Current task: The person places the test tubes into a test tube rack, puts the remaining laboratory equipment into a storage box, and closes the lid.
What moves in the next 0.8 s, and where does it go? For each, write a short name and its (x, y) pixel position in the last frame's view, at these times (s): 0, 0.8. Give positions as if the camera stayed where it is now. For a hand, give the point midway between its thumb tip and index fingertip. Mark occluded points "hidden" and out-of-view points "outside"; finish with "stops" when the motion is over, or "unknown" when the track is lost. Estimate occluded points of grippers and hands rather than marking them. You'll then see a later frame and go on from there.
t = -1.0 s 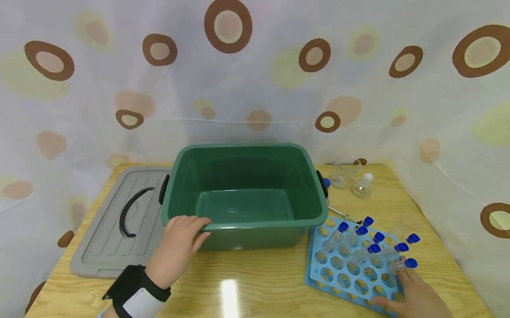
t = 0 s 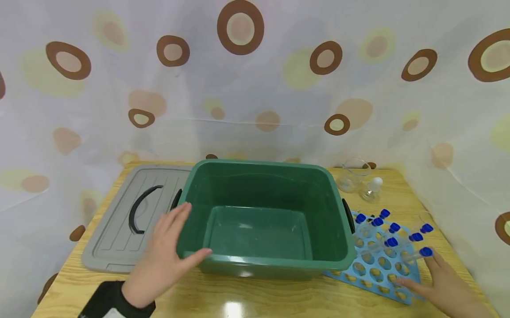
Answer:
blue rack of capped test tubes: (372, 260) (383, 253)
left hand: (213, 223) (200, 205)

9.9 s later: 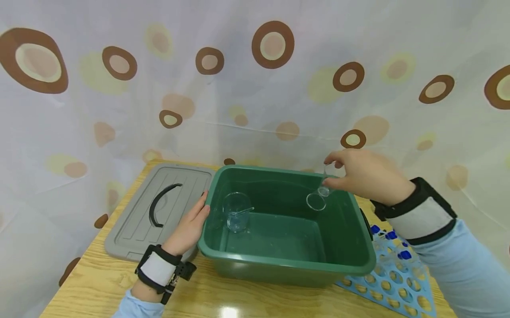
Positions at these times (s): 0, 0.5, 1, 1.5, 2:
glass measuring cylinder: (324, 188) (275, 197) (265, 210) stops
right hand: (326, 175) (277, 191) (266, 202) (261, 204) unknown

